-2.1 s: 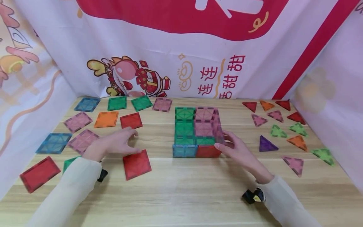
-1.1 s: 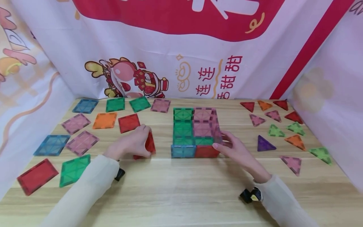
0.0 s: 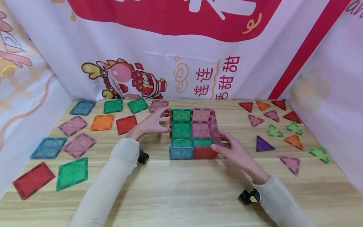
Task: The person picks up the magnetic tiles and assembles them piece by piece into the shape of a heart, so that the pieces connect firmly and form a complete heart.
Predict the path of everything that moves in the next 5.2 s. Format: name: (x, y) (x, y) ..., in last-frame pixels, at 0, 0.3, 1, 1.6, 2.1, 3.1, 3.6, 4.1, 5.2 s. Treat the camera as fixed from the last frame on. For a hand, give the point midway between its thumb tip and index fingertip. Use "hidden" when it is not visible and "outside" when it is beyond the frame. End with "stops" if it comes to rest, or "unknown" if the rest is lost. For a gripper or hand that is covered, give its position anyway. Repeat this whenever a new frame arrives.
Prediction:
red square tile: (126, 125) (127, 125) (127, 125) (135, 127) (153, 135) (168, 140) (164, 141) stops
left hand: (167, 117) (151, 114) (130, 124) (136, 126) (153, 131) (166, 135) (164, 138) (163, 137) (157, 107)

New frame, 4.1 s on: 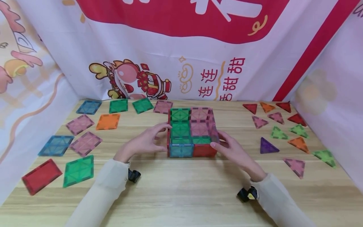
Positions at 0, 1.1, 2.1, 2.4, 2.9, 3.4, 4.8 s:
pink square tile: (163, 107) (165, 107) (164, 111) (163, 108) (166, 99) (185, 101) (204, 115)
left hand: (167, 137) (161, 107) (161, 115) (158, 114) (159, 103) (179, 107) (197, 118)

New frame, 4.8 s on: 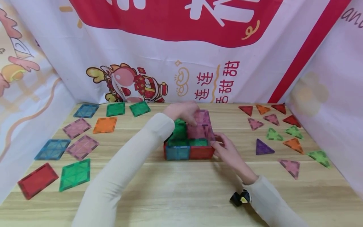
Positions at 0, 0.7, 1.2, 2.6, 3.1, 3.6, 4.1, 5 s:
green square tile: (75, 175) (75, 175) hidden (83, 173) (110, 161) (140, 135) (174, 126) (204, 135)
left hand: (193, 120) (189, 116) (151, 115) (93, 170) (115, 156) (146, 135) (176, 126) (205, 137)

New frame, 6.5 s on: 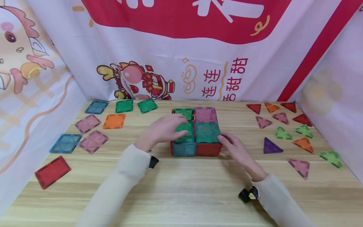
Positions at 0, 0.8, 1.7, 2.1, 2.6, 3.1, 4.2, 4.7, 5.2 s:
pink square tile: (94, 141) (95, 141) (102, 143) (122, 133) (173, 115) (186, 115) stops
left hand: (186, 129) (105, 130) (104, 142) (125, 132) (173, 115) (188, 116) (88, 133) (55, 162) (60, 165)

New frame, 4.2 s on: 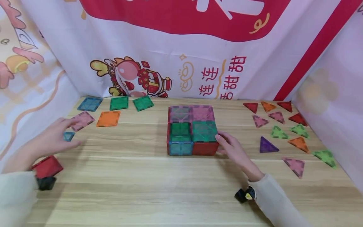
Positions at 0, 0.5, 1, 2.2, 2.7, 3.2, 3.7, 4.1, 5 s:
pink square tile: (202, 113) (202, 113) (202, 113) (202, 113) (202, 113) (204, 110) (205, 92) (205, 88) (205, 88)
green square tile: (205, 131) (205, 131) (205, 131) (205, 131) (205, 131) (207, 127) (208, 107) (208, 102) (208, 101)
pink square tile: (180, 114) (180, 114) (180, 114) (180, 114) (180, 114) (182, 110) (186, 93) (186, 88) (186, 89)
red square tile: (46, 170) (44, 172) (49, 171) (180, 129) (182, 132) (182, 127) (186, 106) (186, 101) (187, 101)
multicolored magnetic tile box: (193, 131) (193, 131) (193, 131) (193, 131) (193, 131) (194, 127) (197, 108) (197, 103) (197, 103)
left hand: (81, 132) (45, 162) (50, 165) (177, 129) (181, 133) (174, 127) (178, 110) (177, 106) (123, 115)
right hand: (214, 133) (214, 133) (214, 133) (214, 133) (214, 133) (208, 131) (208, 113) (209, 109) (260, 124)

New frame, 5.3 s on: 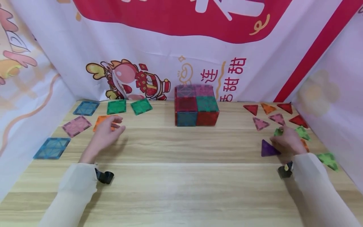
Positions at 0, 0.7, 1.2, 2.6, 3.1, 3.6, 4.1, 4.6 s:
light green triangle tile: (278, 132) (265, 133) (232, 138) (177, 152) (168, 148) (166, 146) (173, 145) (178, 146)
pink triangle tile: (260, 124) (260, 124) (260, 124) (260, 124) (260, 124) (247, 126) (232, 128) (198, 139)
left hand: (122, 122) (141, 132) (165, 137) (171, 154) (164, 149) (162, 147) (169, 146) (173, 145)
right hand: (272, 133) (263, 128) (232, 134) (215, 129) (255, 122) unknown

